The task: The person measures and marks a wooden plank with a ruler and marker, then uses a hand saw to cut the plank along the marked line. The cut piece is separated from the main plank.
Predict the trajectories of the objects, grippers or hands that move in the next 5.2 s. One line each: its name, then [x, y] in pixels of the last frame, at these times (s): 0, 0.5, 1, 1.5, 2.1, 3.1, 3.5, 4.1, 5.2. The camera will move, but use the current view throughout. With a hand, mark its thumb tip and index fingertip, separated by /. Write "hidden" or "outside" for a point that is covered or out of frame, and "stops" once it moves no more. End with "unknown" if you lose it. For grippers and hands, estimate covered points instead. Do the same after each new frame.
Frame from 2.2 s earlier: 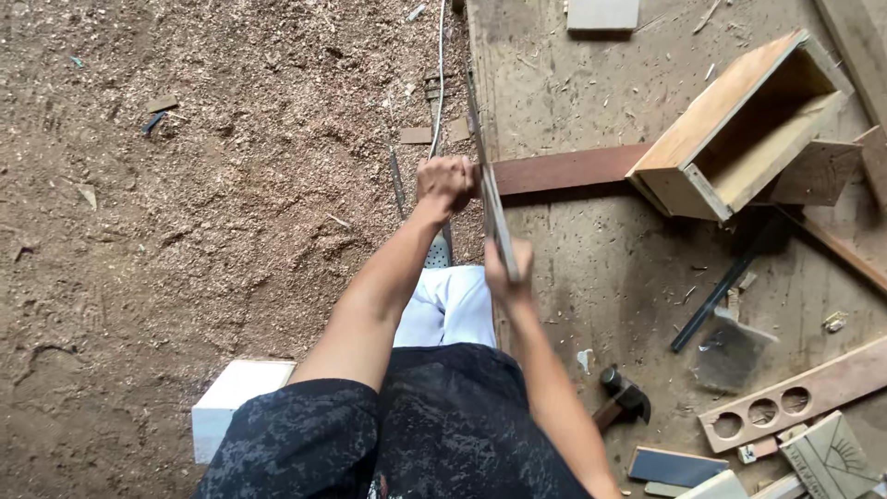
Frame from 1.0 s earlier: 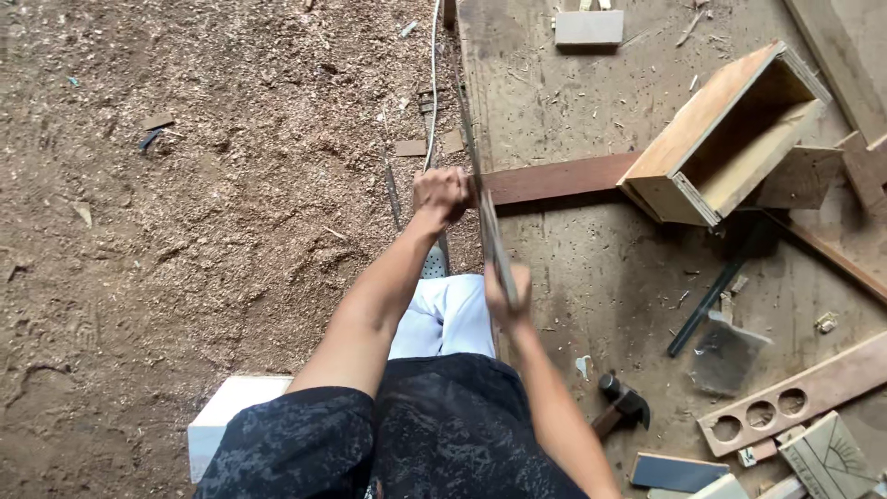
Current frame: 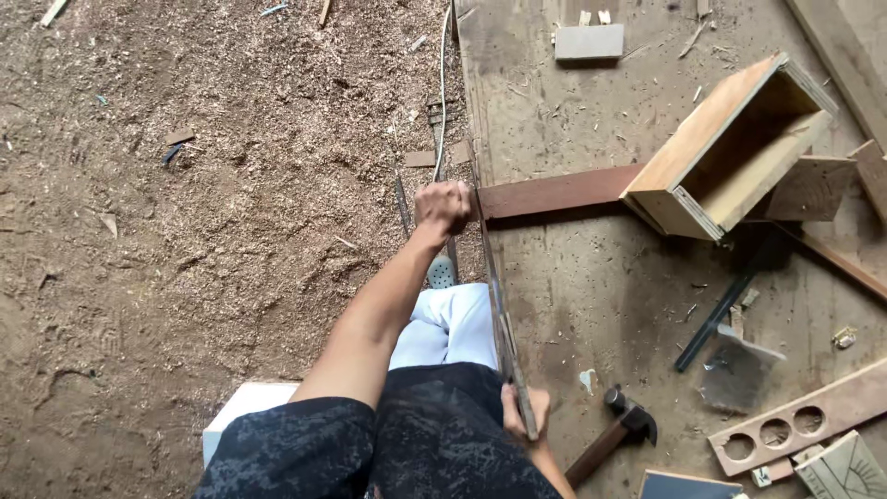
hand saw: [499, 312] [495, 295] [490, 236] [500, 259] [478, 196] [486, 213] [494, 241] [499, 290] [492, 278]
right hand: [506, 383]/[506, 393] [499, 368]/[501, 383] [498, 297]/[502, 316] [520, 325]/[522, 305] [498, 235]/[499, 210] [503, 267]/[509, 239] [508, 304]/[519, 302] [517, 374]/[520, 388] [498, 348]/[500, 359]

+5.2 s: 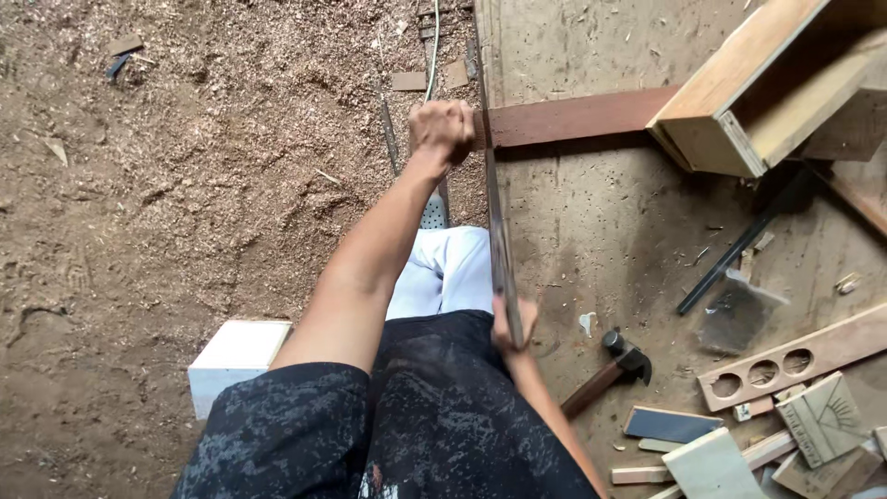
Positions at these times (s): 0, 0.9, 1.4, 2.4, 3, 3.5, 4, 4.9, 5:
hand saw: [496, 215] [501, 135] [499, 156] [494, 179] [496, 159] [496, 127] [486, 131] [501, 225] [502, 219]
left hand: [465, 99]/[457, 125] [472, 98]/[461, 126] [467, 81]/[454, 111] [468, 98]/[462, 109] [465, 80]/[458, 104] [462, 74]/[457, 98] [461, 72]/[455, 90] [463, 80]/[458, 104] [466, 80]/[458, 104]
right hand: [497, 290]/[498, 301] [495, 222]/[492, 234] [494, 231]/[494, 244] [487, 239]/[486, 257] [493, 238]/[494, 257] [496, 212]/[493, 230] [485, 212]/[488, 229] [498, 307]/[499, 321] [501, 301]/[501, 315]

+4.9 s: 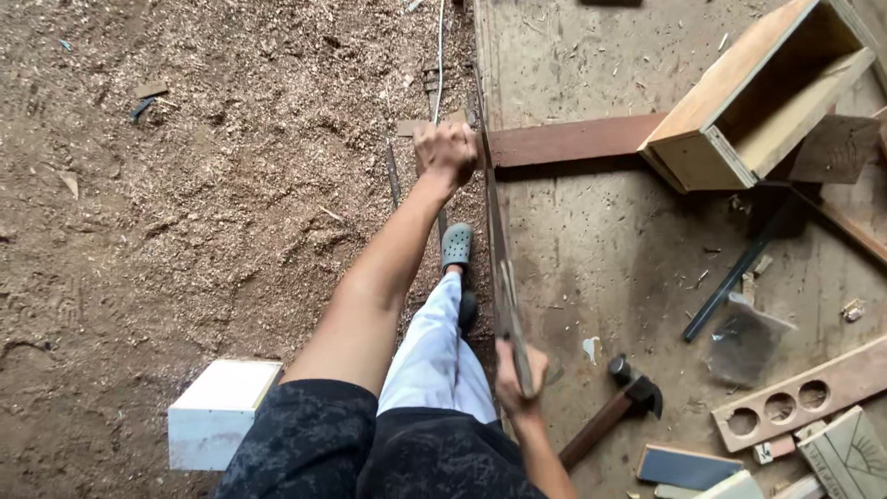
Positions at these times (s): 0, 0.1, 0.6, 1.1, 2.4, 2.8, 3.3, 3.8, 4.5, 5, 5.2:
hand saw: [502, 256] [503, 251] [497, 261] [494, 208] [477, 125] [479, 132] [499, 252] [498, 239] [498, 264] [493, 242] [494, 244]
left hand: [464, 130]/[460, 151] [466, 130]/[460, 151] [464, 127]/[460, 147] [462, 124]/[457, 148] [465, 132]/[462, 156] [470, 134]/[459, 157] [467, 148]/[461, 167] [464, 144]/[459, 169] stops
right hand: [501, 337]/[503, 351] [504, 331]/[504, 345] [498, 338]/[497, 349] [494, 282]/[494, 298] [497, 188]/[518, 176] [487, 199]/[494, 222] [503, 328]/[502, 350] [499, 317]/[503, 334] [501, 347]/[501, 359] [499, 312]/[497, 326] [498, 314]/[496, 327]

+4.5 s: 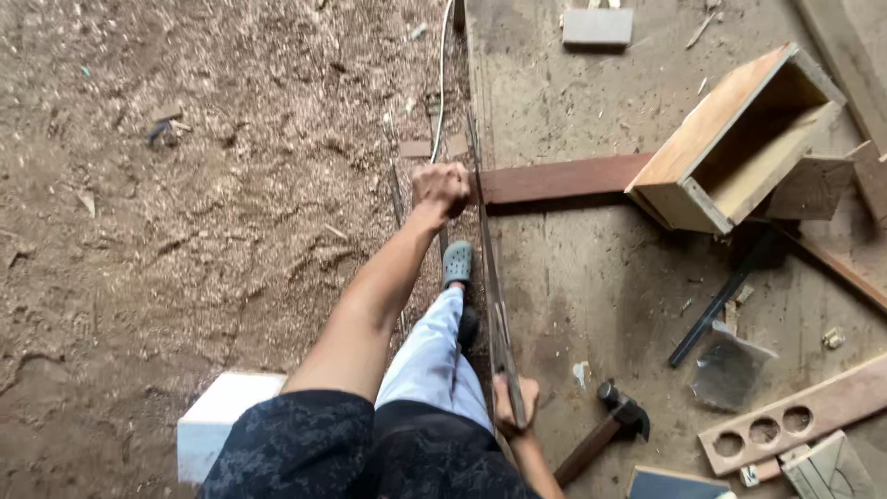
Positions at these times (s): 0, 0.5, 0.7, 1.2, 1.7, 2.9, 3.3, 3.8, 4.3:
hand saw: [493, 288] [488, 267] [489, 269] [493, 308] [487, 285] [504, 294] [479, 155] [489, 205] [485, 197]
right hand: [497, 369]/[497, 381] [495, 335]/[493, 349] [494, 337]/[492, 350] [490, 345]/[487, 357] [483, 352]/[482, 361] [520, 389]/[532, 377] [490, 195]/[496, 180] [505, 264]/[509, 244] [499, 253]/[503, 233]

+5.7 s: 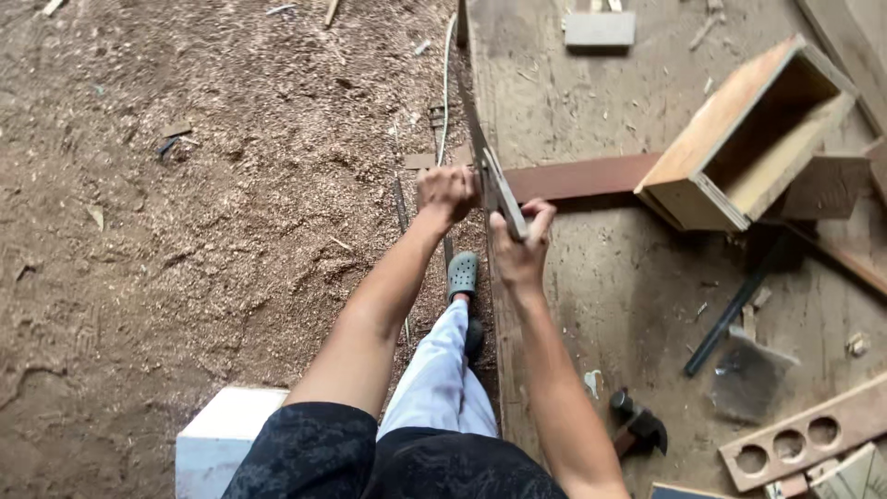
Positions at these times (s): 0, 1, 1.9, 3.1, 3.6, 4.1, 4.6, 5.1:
hand saw: [486, 155] [494, 186] [506, 254] [495, 236] [505, 292] [501, 292] [495, 270] [490, 231]
left hand: [467, 165]/[459, 188] [480, 181]/[467, 204] [470, 181]/[464, 197] [465, 184]/[458, 203] [464, 184]/[460, 206] [462, 188]/[459, 205] [463, 180]/[459, 199] [463, 180]/[458, 199]
right hand: [498, 209]/[512, 201] [498, 243]/[492, 256] [518, 326]/[521, 327] [503, 298]/[506, 312] [512, 373]/[517, 386] [512, 379]/[515, 395] [496, 347]/[503, 369] [492, 297]/[496, 313]

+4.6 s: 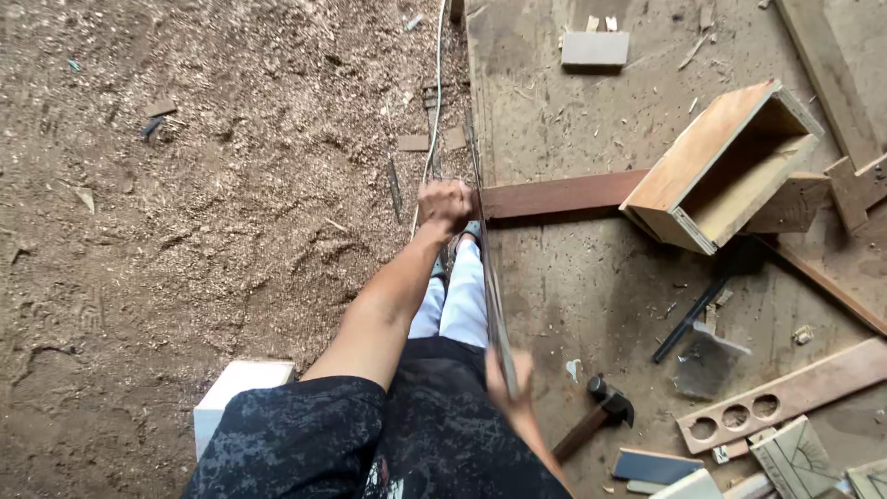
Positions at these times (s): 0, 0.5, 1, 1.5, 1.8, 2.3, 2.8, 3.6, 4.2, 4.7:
hand saw: [491, 274] [487, 237] [482, 222] [482, 213] [488, 293] [485, 263] [482, 215] [484, 195] [488, 198] [488, 207]
right hand: [490, 347]/[496, 367] [488, 300]/[490, 315] [486, 292]/[486, 307] [483, 279]/[486, 299] [489, 374]/[496, 394] [486, 338]/[489, 348] [484, 276]/[484, 292] [481, 256]/[484, 273] [488, 259]/[495, 285] [498, 268]/[498, 285]

